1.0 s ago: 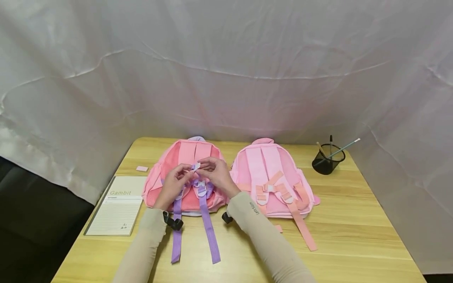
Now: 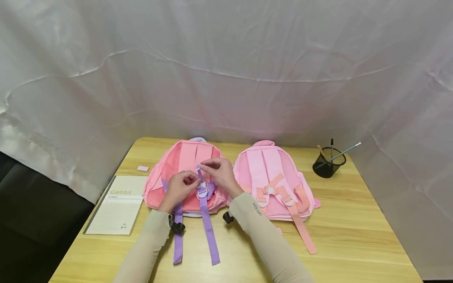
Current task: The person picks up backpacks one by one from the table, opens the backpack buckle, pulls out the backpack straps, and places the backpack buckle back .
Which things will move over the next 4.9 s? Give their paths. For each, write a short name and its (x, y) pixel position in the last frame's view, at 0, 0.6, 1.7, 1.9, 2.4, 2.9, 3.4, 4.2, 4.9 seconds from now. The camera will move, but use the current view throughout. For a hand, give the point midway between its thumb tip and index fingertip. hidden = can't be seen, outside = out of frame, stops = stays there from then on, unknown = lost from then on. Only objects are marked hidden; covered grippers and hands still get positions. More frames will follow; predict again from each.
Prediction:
left hand: (201, 180) (202, 181) (188, 184) stops
right hand: (202, 165) (206, 163) (215, 161) (216, 161) (218, 164) (220, 166) (220, 169) stops

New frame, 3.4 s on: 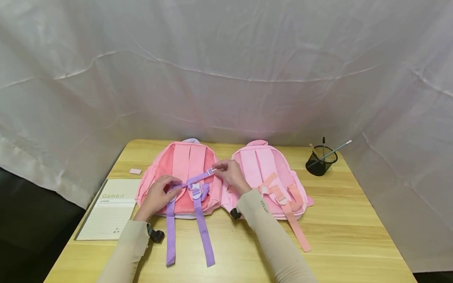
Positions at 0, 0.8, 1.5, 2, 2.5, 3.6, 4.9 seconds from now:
left hand: (183, 186) (183, 186) (182, 187) (182, 187) (183, 186) (182, 186) (253, 186)
right hand: (215, 169) (214, 170) (215, 171) (214, 171) (214, 172) (218, 170) (268, 183)

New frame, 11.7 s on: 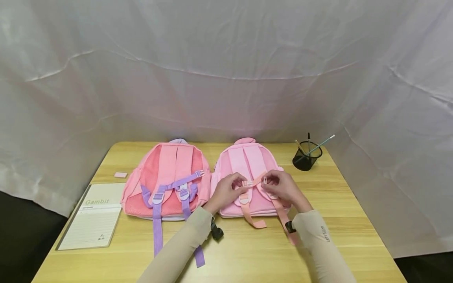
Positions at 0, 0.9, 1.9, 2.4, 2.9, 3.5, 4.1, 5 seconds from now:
right hand: (264, 183) (266, 186) (255, 182) (248, 183) stops

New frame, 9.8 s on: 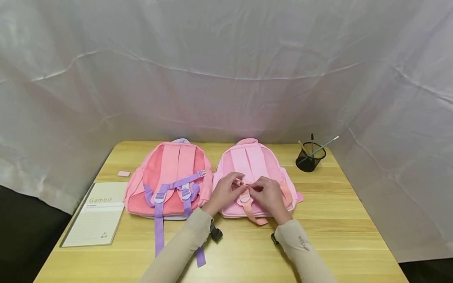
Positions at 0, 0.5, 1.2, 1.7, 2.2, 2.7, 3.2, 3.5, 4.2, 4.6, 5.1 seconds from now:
right hand: (250, 188) (250, 187) (253, 182) (250, 182) (250, 181) (250, 181) (252, 180) (250, 185) (250, 187) (253, 187) (249, 184)

